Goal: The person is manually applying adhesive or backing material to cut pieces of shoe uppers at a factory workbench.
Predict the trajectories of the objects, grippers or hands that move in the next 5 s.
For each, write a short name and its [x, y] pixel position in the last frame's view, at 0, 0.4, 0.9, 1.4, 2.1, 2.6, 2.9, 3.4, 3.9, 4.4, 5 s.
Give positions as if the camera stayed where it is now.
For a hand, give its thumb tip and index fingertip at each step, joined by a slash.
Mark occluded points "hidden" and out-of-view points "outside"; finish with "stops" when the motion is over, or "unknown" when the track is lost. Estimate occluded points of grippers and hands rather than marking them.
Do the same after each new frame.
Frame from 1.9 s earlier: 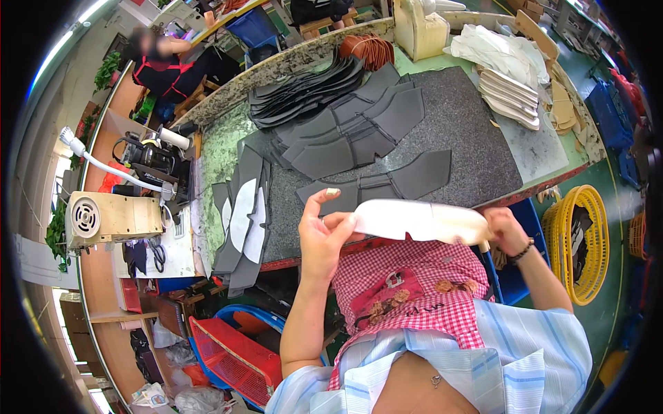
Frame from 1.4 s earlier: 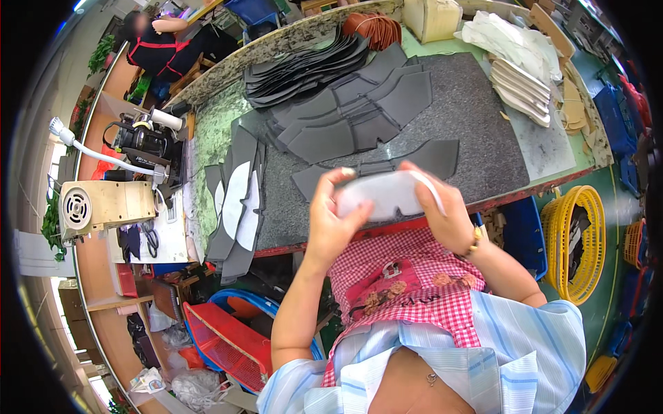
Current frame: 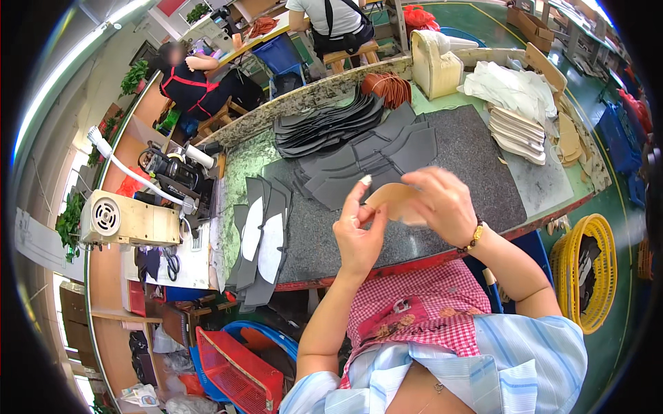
white adhesive patch: [396, 203] [404, 227] [426, 214] [414, 265] [468, 248] [419, 238] [388, 223] [396, 219] [267, 232] [262, 238] [262, 238]
white adhesive patch: hidden hidden hidden hidden hidden hidden hidden hidden hidden [480, 171] [420, 227]
white adhesive patch: hidden hidden hidden hidden hidden hidden hidden hidden hidden [507, 167] [443, 228]
dark grey shoe upper: [373, 164] [373, 164] [373, 164] [373, 164] [373, 164] [373, 164] [373, 164] [395, 204] [271, 218] [266, 228] [266, 228]
left hand: [384, 209]/[357, 178] [394, 231]/[396, 212] [401, 239]/[380, 208] [378, 257]/[370, 228] [408, 264]/[395, 212] [388, 269]/[355, 226] [374, 231]/[356, 209] [386, 222]/[379, 194] [249, 246]/[235, 224] [367, 207]/[376, 184] [399, 218]/[383, 201]
right hand: [411, 199]/[408, 188] [402, 225]/[398, 230] [404, 243]/[403, 246] [498, 277]/[497, 278] [491, 220]/[462, 217] [441, 214]/[415, 202] [412, 212]/[405, 191] [403, 249]/[399, 220] [512, 119]/[514, 117] [481, 182]/[488, 183] [413, 238]/[410, 217]

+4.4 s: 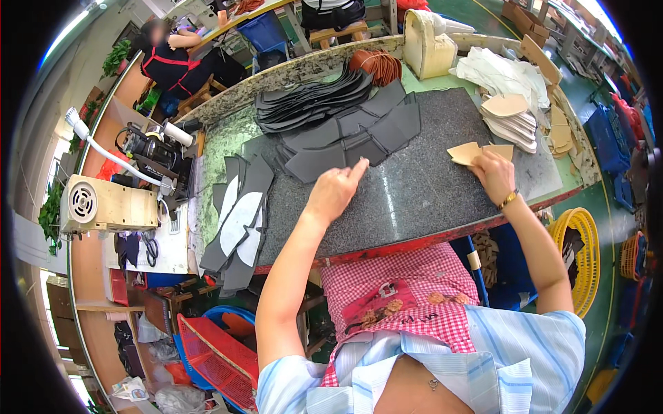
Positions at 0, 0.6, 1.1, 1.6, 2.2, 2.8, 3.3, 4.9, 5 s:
white adhesive patch: [471, 154] [410, 208] [393, 188] [411, 203] [410, 190] [495, 190] [394, 201] hidden hidden
white adhesive patch: [497, 152] [432, 210] [404, 179] [488, 135] [488, 135] [488, 135] [488, 135] [399, 190] [386, 196]
dark grey shoe upper: [357, 148] [362, 190] stops
left hand: [352, 186]/[363, 162] [387, 198]/[370, 180] [367, 189]/[351, 175] [378, 189]/[356, 167] [378, 192]/[364, 178] [363, 179]/[372, 157] [372, 222]/[347, 190] [379, 217]/[362, 192] [381, 204]/[357, 181]
right hand: [472, 165]/[479, 167] [401, 220]/[399, 197] [412, 191]/[413, 153] [443, 145]/[441, 130] [406, 212]/[409, 211] [500, 194]/[490, 191] [406, 196]/[401, 203] [429, 196]/[422, 186] [393, 221]/[390, 204]

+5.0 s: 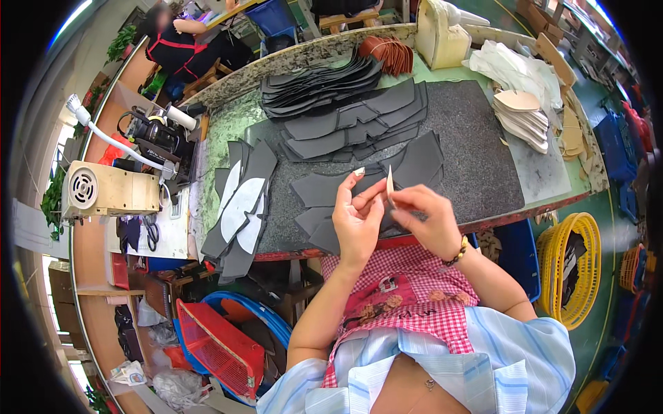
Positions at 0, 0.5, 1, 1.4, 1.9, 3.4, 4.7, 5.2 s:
white adhesive patch: [391, 186] [413, 208] [420, 195] [451, 246] [387, 201] [379, 226] [408, 197] [408, 197]
white adhesive patch: hidden hidden hidden hidden hidden [518, 135] [414, 183] [418, 200]
dark grey shoe upper: [385, 212] [385, 212] [385, 212] [385, 212] [385, 212] [378, 199] hidden hidden
left hand: [384, 194]/[360, 169] [393, 202]/[378, 182] [391, 193]/[384, 173] [434, 281]/[440, 272] [375, 222]/[354, 204] [365, 204]/[349, 185] [400, 175]/[383, 157] [403, 193]/[382, 165]
right hand: [396, 212]/[394, 195] [401, 195]/[403, 190] [424, 216]/[429, 221] [467, 242]/[449, 232] [407, 184]/[413, 176] [495, 141]/[502, 142] [417, 180]/[420, 165] [412, 191]/[408, 194]

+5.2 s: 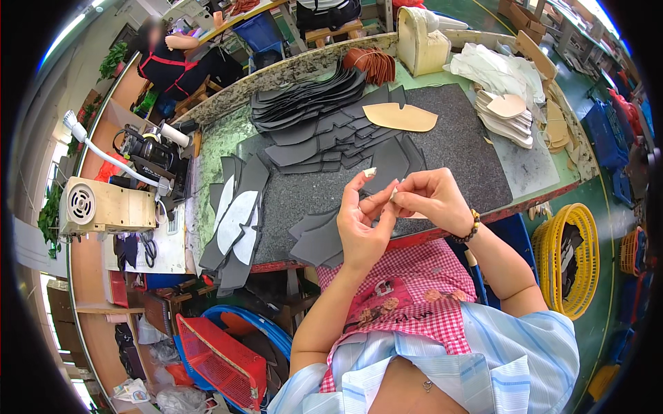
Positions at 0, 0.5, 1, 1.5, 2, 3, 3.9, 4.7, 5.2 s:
white adhesive patch: [404, 203] [436, 248] [381, 222] [366, 211] [363, 215] [384, 214] [241, 215] stops
white adhesive patch: [400, 117] [400, 117] [400, 117] [400, 117] [400, 117] [400, 117] [405, 97] [384, 180] [377, 171]
white adhesive patch: hidden hidden hidden hidden hidden hidden [408, 101] [383, 183] [370, 153]
dark grey shoe upper: [334, 238] [334, 238] [334, 238] [334, 238] [334, 238] [382, 208] [242, 226] stops
left hand: [389, 198]/[368, 172] [334, 185]/[322, 171] [345, 202]/[336, 179] [350, 232]/[326, 213] [352, 228]/[333, 214] [368, 219]/[348, 188] [332, 164]/[338, 136] [378, 185]/[358, 151] [344, 146]/[329, 132]
right hand: [398, 195]/[395, 198] [483, 236]/[480, 240] [464, 268]/[469, 265] [375, 205]/[371, 180] [370, 208]/[364, 183] [421, 167]/[416, 147] [420, 112]/[417, 99] [386, 185]/[381, 186] [471, 245]/[478, 223]

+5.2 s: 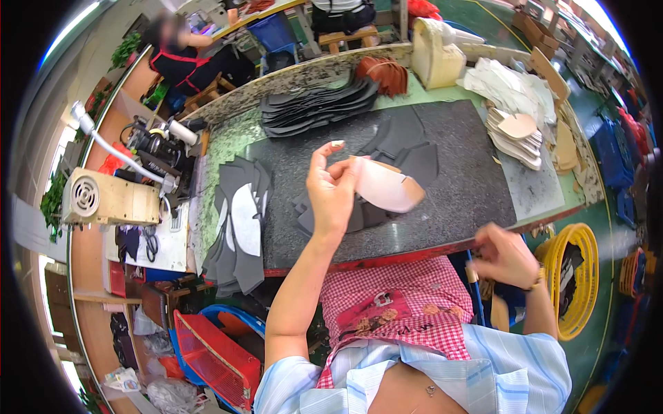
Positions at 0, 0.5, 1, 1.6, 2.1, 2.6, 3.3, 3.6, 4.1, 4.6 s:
white adhesive patch: [387, 187] [475, 149] [380, 190] [384, 215] [366, 227] [429, 197] [376, 224] [385, 221] [342, 208] [274, 226]
white adhesive patch: [381, 166] [331, 129] stops
white adhesive patch: hidden hidden hidden hidden hidden hidden hidden hidden [528, 128] [391, 197]
tan paper-backed patch: hidden hidden hidden hidden hidden hidden hidden hidden [528, 128] [506, 159]
dark grey shoe upper: hidden [389, 199] [389, 199] [389, 199] [389, 199] [372, 223] [378, 220] [382, 214] [362, 208] [272, 220]
left hand: [356, 158]/[341, 143] [298, 121]/[278, 117] [395, 204]/[378, 175] [397, 224]/[373, 186] [360, 233]/[352, 208] [394, 260]/[371, 210] [365, 232]/[347, 213] [366, 236]/[353, 205] [315, 222]/[305, 201] [379, 206]/[362, 179]
right hand: [475, 266]/[484, 245] [480, 148]/[478, 142] [457, 138]/[458, 114] [415, 219]/[409, 212] [447, 222]/[449, 198] [470, 190]/[468, 162] [402, 220]/[394, 197] [402, 238]/[402, 212] [511, 136]/[515, 140] [390, 208]/[386, 200]

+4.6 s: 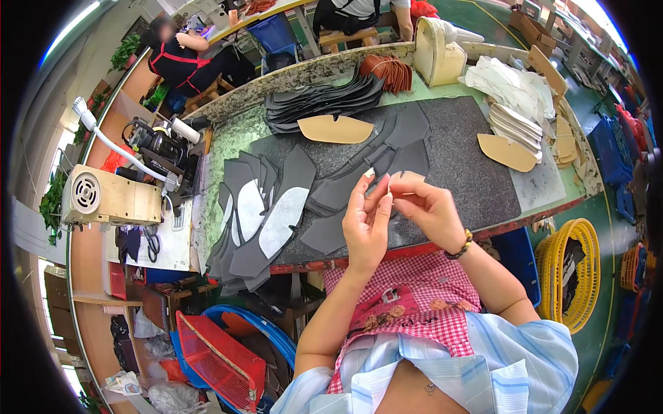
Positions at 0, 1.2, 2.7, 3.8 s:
white adhesive patch: [336, 129] [336, 129] [331, 129] [402, 193]
white adhesive patch: [404, 182] [435, 238] [292, 216] [257, 206]
dark grey shoe upper: [347, 223] [347, 223] [292, 202] [257, 210]
left hand: [388, 197]/[369, 172] [421, 272]/[433, 262] [282, 228]/[262, 209] [395, 202]/[393, 177]
right hand: [399, 198]/[394, 191] [455, 230]/[431, 225] [362, 129]/[364, 120] [403, 196]/[397, 197]

